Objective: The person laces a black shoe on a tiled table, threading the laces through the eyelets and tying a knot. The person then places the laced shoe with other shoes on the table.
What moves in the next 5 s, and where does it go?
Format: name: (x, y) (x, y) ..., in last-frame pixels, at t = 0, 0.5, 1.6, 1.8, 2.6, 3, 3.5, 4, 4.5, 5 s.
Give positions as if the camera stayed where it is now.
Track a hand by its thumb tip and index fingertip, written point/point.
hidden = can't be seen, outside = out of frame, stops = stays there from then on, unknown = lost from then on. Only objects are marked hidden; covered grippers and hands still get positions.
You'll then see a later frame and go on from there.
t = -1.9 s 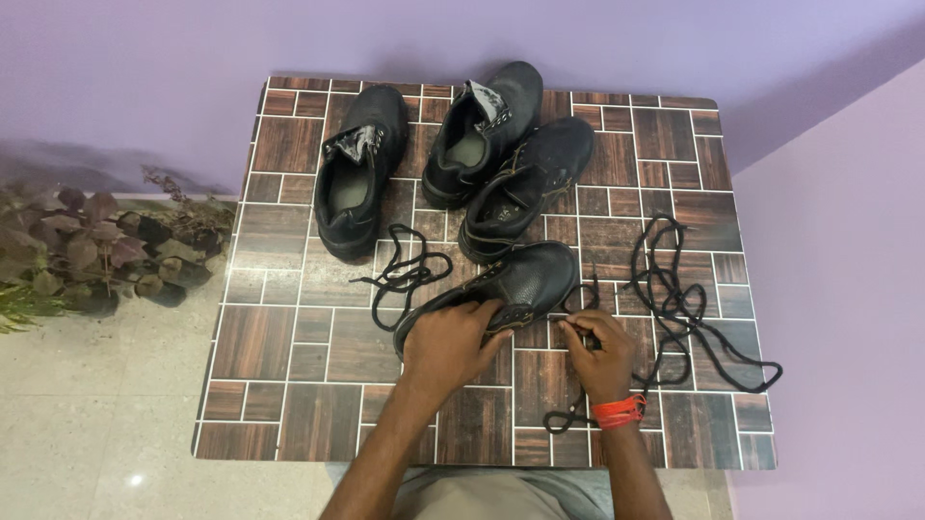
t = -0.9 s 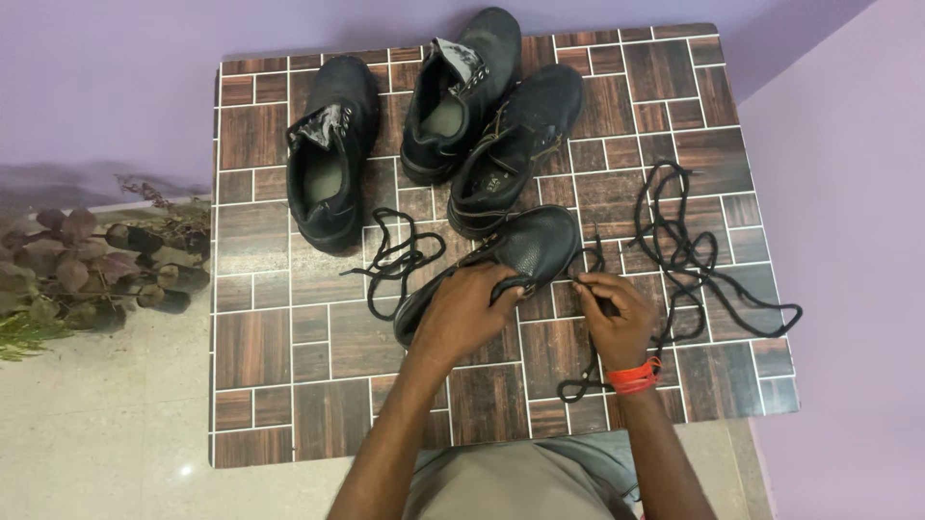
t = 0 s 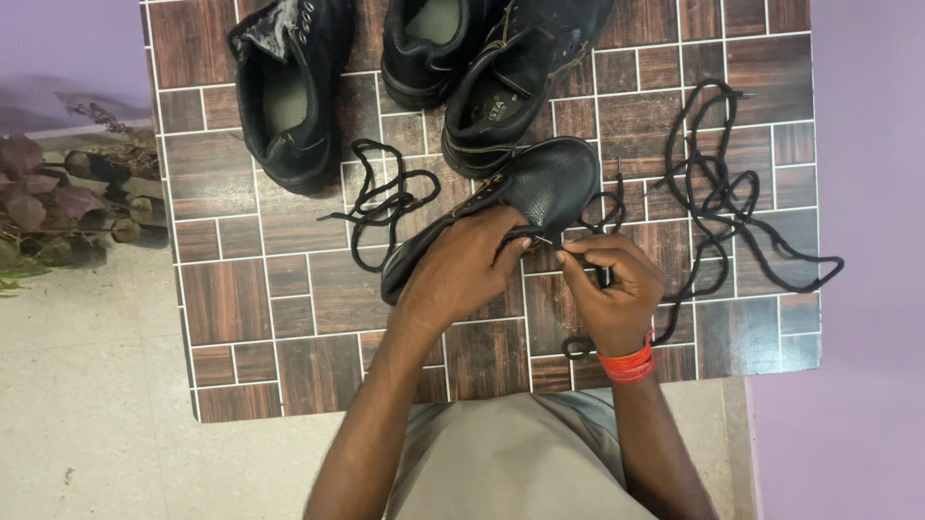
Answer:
black leather shoe: (503, 209) (502, 207) (540, 236) (533, 244) (526, 251) (534, 277) (526, 267) (500, 279) stops
black shoelace: (598, 224) (598, 227) (627, 245) (626, 254) (557, 279) (562, 272) (574, 257) (546, 250) (538, 246) (529, 227)
left hand: (526, 241)/(520, 235) (529, 243)/(527, 235) (547, 231)/(536, 235) (539, 253)/(539, 252) (507, 221)/(516, 214) (540, 261)/(546, 252) (524, 255)/(521, 207) (504, 219)/(507, 200) (503, 216)/(503, 200) (504, 213)/(508, 217)
right hand: (562, 253)/(575, 256) (547, 256)/(559, 252) (561, 271)/(571, 277) (559, 279)/(570, 283) (557, 285)/(563, 260) (565, 286)/(573, 266) (595, 282)/(598, 273) (533, 254)/(542, 245) (519, 245)/(532, 247) (515, 241)/(535, 236)

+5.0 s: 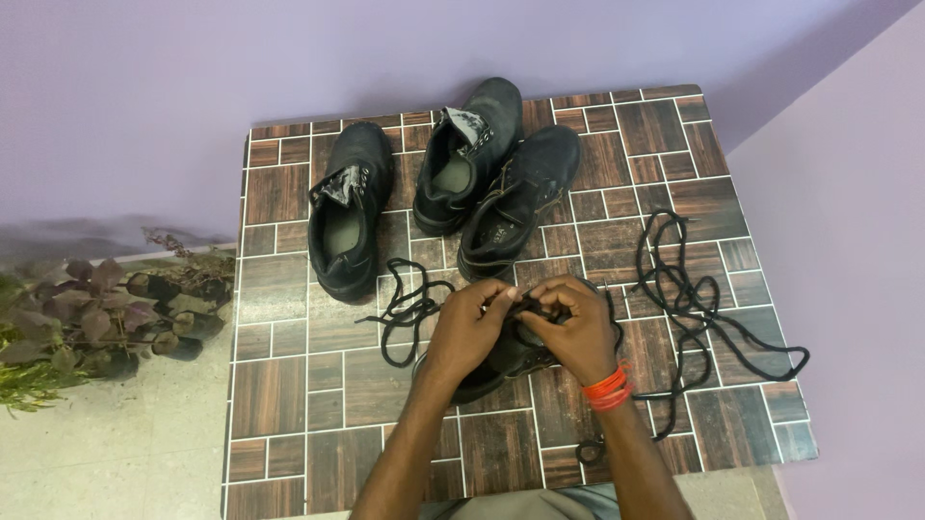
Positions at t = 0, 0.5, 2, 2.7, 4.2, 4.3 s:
black shoelace: (532, 303) (521, 302) (559, 275) (481, 300) (630, 341) (633, 342)
left hand: (511, 291)/(515, 296) (511, 294)/(510, 280) (535, 321)/(522, 256) (424, 270)/(436, 257) (484, 321)/(484, 324) (484, 321)/(485, 322)
right hand: (522, 316)/(537, 310) (520, 304)/(527, 303) (573, 309)/(579, 325) (528, 382)/(538, 366) (772, 336)/(773, 332) (784, 331)/(791, 326)

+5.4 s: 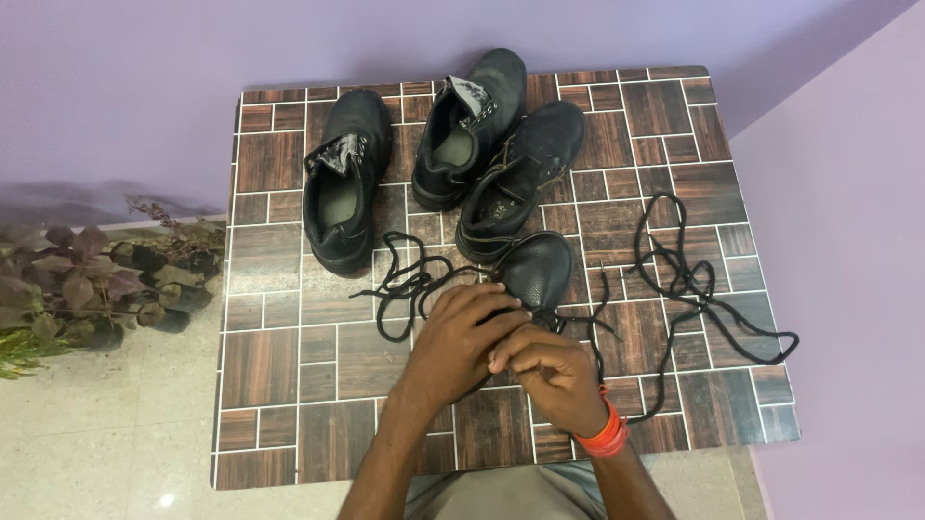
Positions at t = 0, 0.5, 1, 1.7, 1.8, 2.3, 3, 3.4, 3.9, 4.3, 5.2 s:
black leather shoe: (520, 296) (511, 306) (499, 314) (515, 299) (512, 300) (505, 315) (498, 329) (496, 334) stops
black shoelace: (561, 321) (551, 319) (575, 303) (530, 318) (527, 317) (519, 296) (499, 298) (498, 302) (491, 298) (430, 290) (485, 309)
left hand: (510, 344)/(523, 312) (494, 313)/(502, 302) (453, 295)/(455, 289) (526, 332)/(516, 321) (520, 330)/(510, 319) (501, 312)/(479, 290) (468, 295)/(476, 293) (471, 298)/(480, 295) (481, 302)/(485, 300) (250, 273)/(256, 275) (482, 305)/(483, 300)
right hand: (517, 365)/(518, 377) (610, 340)/(609, 330) (693, 314)/(699, 309) (535, 329)/(544, 324) (531, 329)/(538, 323) (525, 302)/(525, 299) (505, 305)/(511, 304) (501, 307)/(508, 307) (501, 309)/(505, 304) (535, 287)/(522, 289) (538, 318)/(531, 302)

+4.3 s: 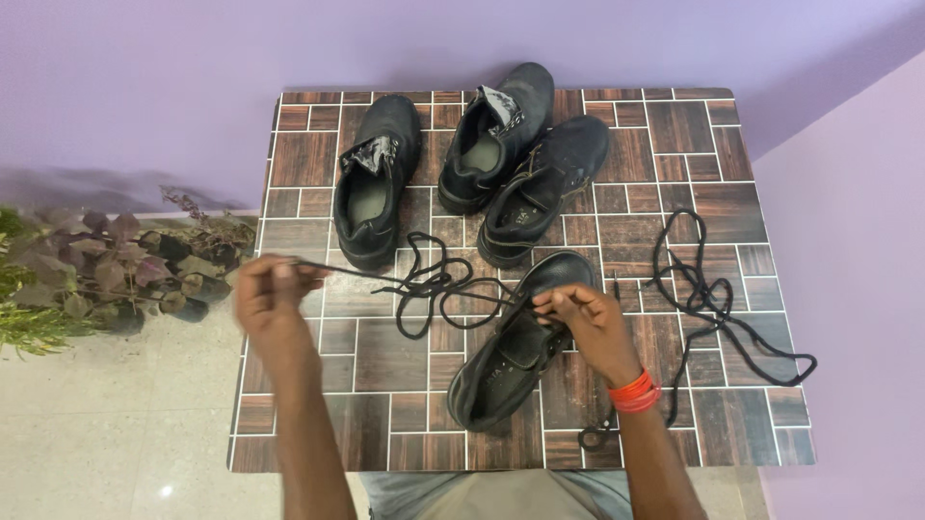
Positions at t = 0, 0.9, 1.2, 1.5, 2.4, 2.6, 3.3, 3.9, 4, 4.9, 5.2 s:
black leather shoe: (517, 341) (520, 345) (521, 343) (521, 340) (518, 344) (522, 344) (525, 344) (539, 342) (540, 340) (544, 327) (543, 328)
black shoelace: (455, 292) (506, 314) (473, 302) (470, 301) (439, 296) (445, 299) (526, 311) (468, 299) (469, 298) (570, 337) (569, 337)
left hand: (286, 263)/(291, 266) (504, 311)/(505, 305) (410, 275)/(411, 267) (373, 282)/(371, 273) (514, 298)/(519, 288) (519, 306)/(534, 295) (517, 299)/(518, 231) (548, 326)/(562, 309) (553, 322)/(552, 311) (560, 340)/(563, 334) (560, 343)/(564, 338)
right hand: (556, 296)/(543, 298) (559, 327)/(552, 310) (570, 316)/(557, 304) (569, 317)/(555, 304) (577, 323)/(564, 319) (578, 321)/(566, 319) (574, 323)/(563, 322) (536, 381)/(558, 362) (537, 382)/(556, 359) (576, 376)/(585, 380) (576, 377)/(584, 381)

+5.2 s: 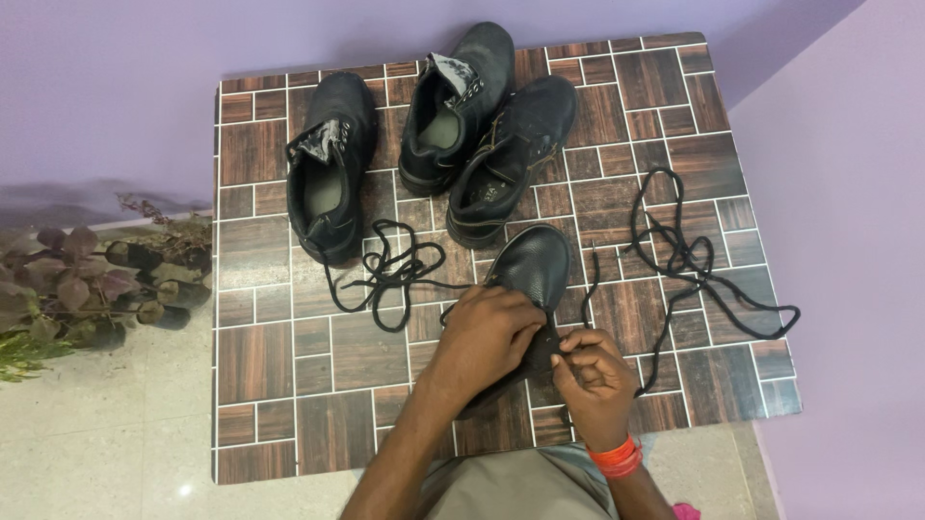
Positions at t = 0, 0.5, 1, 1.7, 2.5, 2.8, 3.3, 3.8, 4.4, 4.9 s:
black shoelace: (546, 321) (546, 320) (609, 328) (550, 306) (549, 297) (567, 299) (580, 298) (521, 292) (490, 299) (487, 302)
left hand: (536, 329)/(540, 323) (535, 331)/(538, 307) (497, 323)/(496, 281) (476, 312)/(471, 280) (488, 315)/(479, 278) (489, 322)/(472, 275) (481, 313)/(467, 287) (475, 311)/(480, 300) (471, 310)/(480, 300) (478, 315)/(481, 301)
right hand: (558, 359)/(566, 363) (554, 335)/(558, 337) (769, 352)/(769, 359) (541, 322)/(544, 311) (585, 304)/(583, 294) (655, 294)/(662, 289) (761, 267)/(743, 280) (545, 296)/(546, 287) (501, 310)/(504, 303) (494, 312)/(496, 301)

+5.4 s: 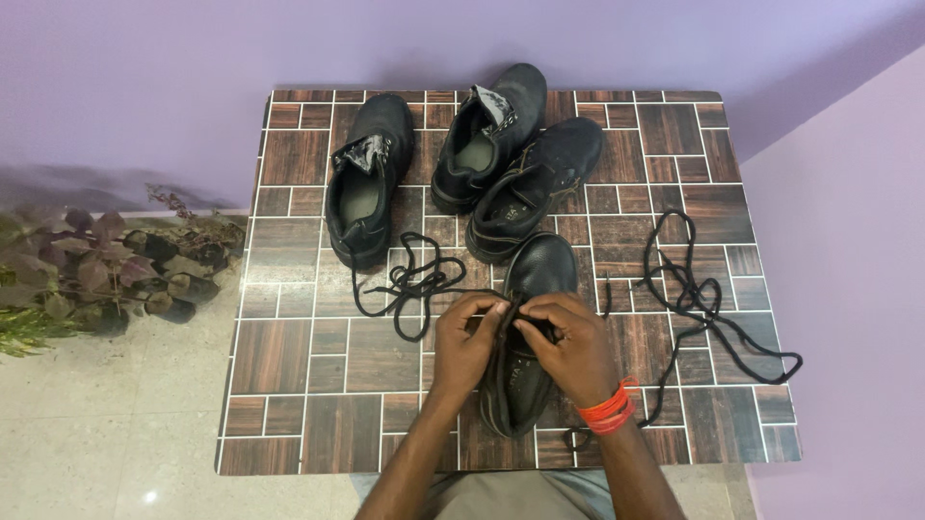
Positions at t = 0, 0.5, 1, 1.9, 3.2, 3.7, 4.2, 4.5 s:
black shoelace: (509, 306) (472, 301) (482, 293) (472, 320) (516, 302) (526, 304) (558, 328) (558, 326)
left hand: (498, 307)/(502, 305) (358, 289)/(372, 291) (497, 314)/(499, 299) (239, 404)/(302, 317) (510, 288)/(496, 285) (523, 286)/(522, 279) (556, 345)/(554, 335) (553, 337)/(549, 328)
right hand: (518, 325)/(527, 311) (532, 333)/(568, 284) (537, 341)/(566, 318) (549, 341)/(568, 357) (571, 345)/(574, 361) stops

